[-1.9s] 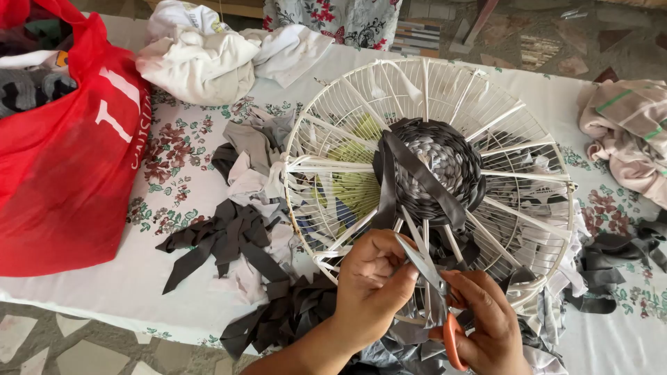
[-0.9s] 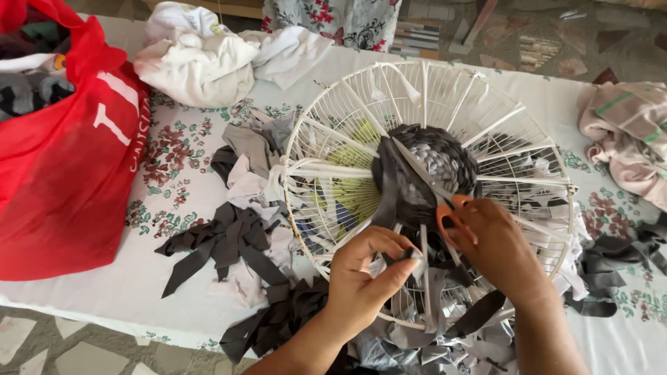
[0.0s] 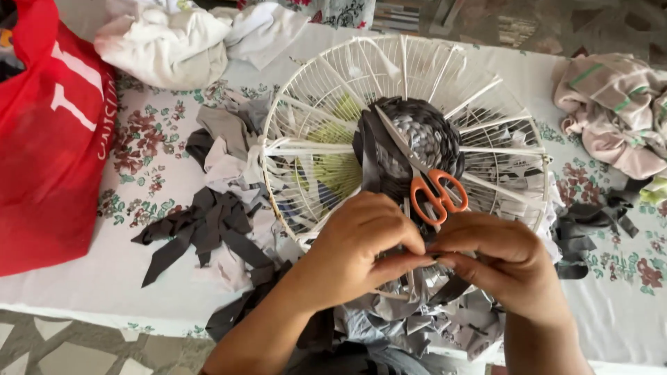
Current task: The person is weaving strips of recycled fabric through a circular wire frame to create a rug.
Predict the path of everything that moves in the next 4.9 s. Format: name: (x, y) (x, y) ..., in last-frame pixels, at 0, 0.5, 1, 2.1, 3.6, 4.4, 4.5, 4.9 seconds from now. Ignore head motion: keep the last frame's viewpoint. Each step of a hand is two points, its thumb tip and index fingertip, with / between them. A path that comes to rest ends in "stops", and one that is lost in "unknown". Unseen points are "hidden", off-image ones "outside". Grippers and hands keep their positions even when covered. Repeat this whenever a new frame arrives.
dark gray fabric strip: (436, 253) (414, 219) (419, 209) (414, 202) (438, 201) (430, 210) (430, 215) (418, 226)
light gray fabric strip: (419, 283) hidden hidden (402, 252) (410, 246) (414, 259) stops
left hand: (428, 265)/(412, 254) (438, 258)/(434, 262) (415, 247)/(412, 249) (390, 210)/(384, 178) (417, 214)/(407, 187) (425, 227)/(420, 184) (429, 230)/(429, 216) (414, 235)/(418, 224)
right hand: (443, 266)/(437, 256) (483, 174)/(471, 177) (474, 191)/(462, 183) (432, 215)/(427, 198) (443, 215)/(440, 206) (438, 225)/(436, 216) (437, 228)/(433, 219) (435, 255)/(445, 232)

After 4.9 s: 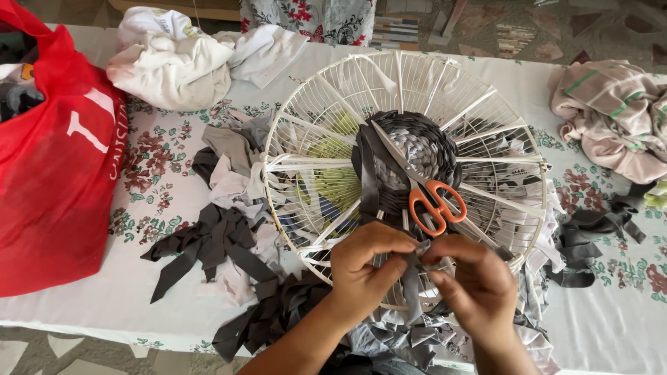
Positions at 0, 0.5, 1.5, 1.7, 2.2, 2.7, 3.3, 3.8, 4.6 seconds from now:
dark gray fabric strip: (411, 250) (408, 242) (368, 220) (364, 216) (403, 239) (359, 205) (389, 229) (362, 198) (362, 198)
light gray fabric strip: (412, 286) (435, 258) (416, 266) (426, 255) (423, 259) (413, 241) (382, 256) (433, 242) (384, 249)
left hand: (408, 258)/(409, 248) (413, 271)/(411, 270) (414, 255)/(414, 254) (414, 247)/(413, 242) (330, 313)/(322, 314) (386, 238)/(388, 239) (325, 208)/(341, 188) (359, 257)/(363, 254) (348, 244)/(365, 236)
right hand: (429, 278)/(438, 255) (493, 234)/(478, 228) (444, 251)/(430, 240) (455, 249)/(438, 236) (540, 201)/(526, 196) (433, 255)/(415, 253) (451, 256)/(436, 254) (552, 221)/(537, 210) (433, 267)/(420, 263)

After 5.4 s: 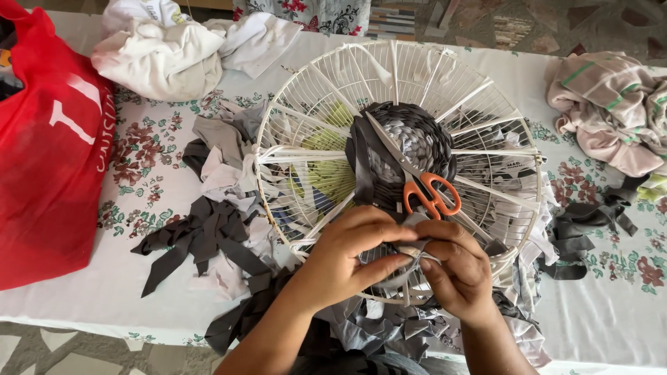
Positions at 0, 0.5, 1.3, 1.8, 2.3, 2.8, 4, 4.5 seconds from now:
orange-handled scissors: (409, 169) (409, 169) (406, 172) (462, 256) (458, 266) (463, 272) (408, 191) (411, 186)
light gray fabric strip: (411, 250) (391, 256) (382, 267) (366, 259) (367, 267) (370, 269) (364, 235) (404, 217)
left hand: (407, 265)/(412, 235) (395, 236)/(385, 219) (391, 250)/(395, 232) (365, 248)/(371, 221) (371, 266)/(383, 237) (375, 268)/(387, 243) (348, 226)/(355, 187) (323, 264)/(331, 215)
right hand: (419, 263)/(418, 259) (409, 271)/(412, 274) (424, 217)/(430, 180) (512, 285)/(468, 247) (516, 310)/(465, 260) (519, 309)/(468, 269) (414, 236)/(414, 208) (434, 240)/(435, 242)

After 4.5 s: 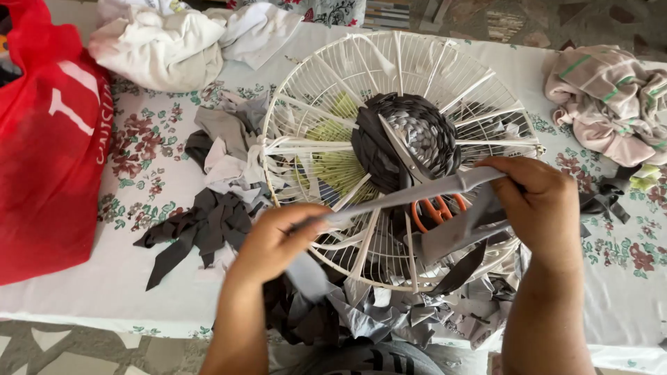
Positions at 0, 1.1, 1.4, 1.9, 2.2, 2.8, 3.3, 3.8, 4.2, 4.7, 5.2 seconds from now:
light gray fabric strip: (417, 194) (343, 241) (425, 137) (362, 214) (374, 222) (427, 241) (411, 230) (418, 222) (428, 215) (412, 236) (417, 244)
left hand: (340, 240)/(345, 194) (322, 185)/(335, 188) (303, 202)/(312, 178) (356, 224)/(372, 194) (344, 224)/(351, 210) (407, 234)/(421, 227) (401, 223)/(407, 220) (416, 219)/(416, 209) (432, 229)/(434, 218) (415, 229)/(412, 222) (415, 233)/(417, 223)
right hand: (446, 215)/(447, 217) (354, 191)/(380, 194) (520, 90)/(507, 118) (370, 239)/(375, 219) (422, 241)/(421, 245) (468, 227)/(465, 193) (442, 245)/(436, 221) (432, 215)/(431, 205) (433, 221)/(425, 216) (427, 231)/(428, 224) (438, 238)/(430, 237)

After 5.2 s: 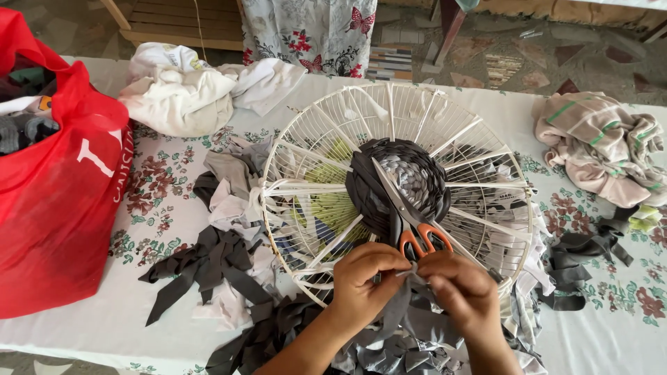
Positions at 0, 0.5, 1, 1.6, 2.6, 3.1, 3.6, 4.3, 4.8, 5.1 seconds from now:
light gray fabric strip: (409, 286) (442, 264) (425, 294) (418, 223) (399, 242) (444, 183) (379, 248) (454, 282) (441, 284) (442, 293)
left hand: (407, 276)/(408, 266) (401, 283)/(397, 283) (391, 271)/(397, 262) (331, 243)/(327, 233) (372, 245)/(370, 229) (351, 229)/(348, 221) (360, 250)/(360, 234) (390, 271)/(387, 259) (402, 278)/(414, 267) (414, 276)/(412, 272)
right hand: (430, 280)/(422, 279) (531, 222)/(525, 235) (425, 272)/(414, 269) (617, 170)/(619, 156) (423, 236)/(416, 225) outside (385, 275)/(379, 224) (474, 270)/(475, 239) (461, 283)/(443, 272) (458, 309)/(459, 308)

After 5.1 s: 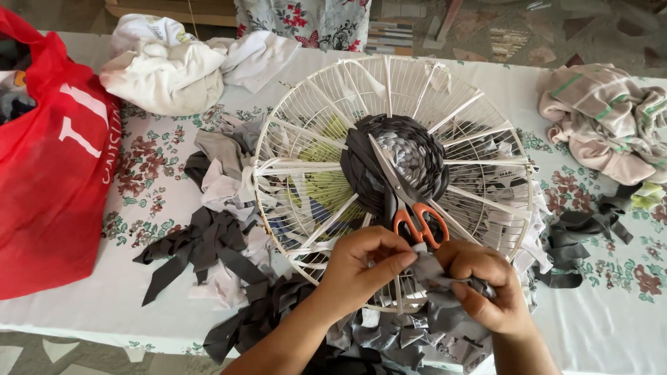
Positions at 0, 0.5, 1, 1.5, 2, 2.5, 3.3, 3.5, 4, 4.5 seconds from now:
light gray fabric strip: (440, 279) (432, 268) (430, 267) (415, 273) (413, 268) (412, 276) (410, 265) (424, 268) (406, 265) (412, 270)
left hand: (412, 262)/(410, 258) (414, 275)/(403, 269) (414, 283)/(406, 279) (394, 275)/(390, 273) (397, 274)/(388, 260) (392, 280)/(392, 271) (390, 267)/(395, 252) (403, 274)/(398, 272) (396, 260)/(392, 247) (385, 269)/(392, 262)
right hand: (456, 295)/(457, 294) (434, 287)/(463, 283) (430, 275)/(439, 269) (421, 290)/(440, 294) (407, 290)/(410, 251) (413, 291)/(425, 280) (419, 265)/(421, 265) (426, 252)/(436, 257) (410, 275)/(412, 264) (414, 284)/(420, 258)

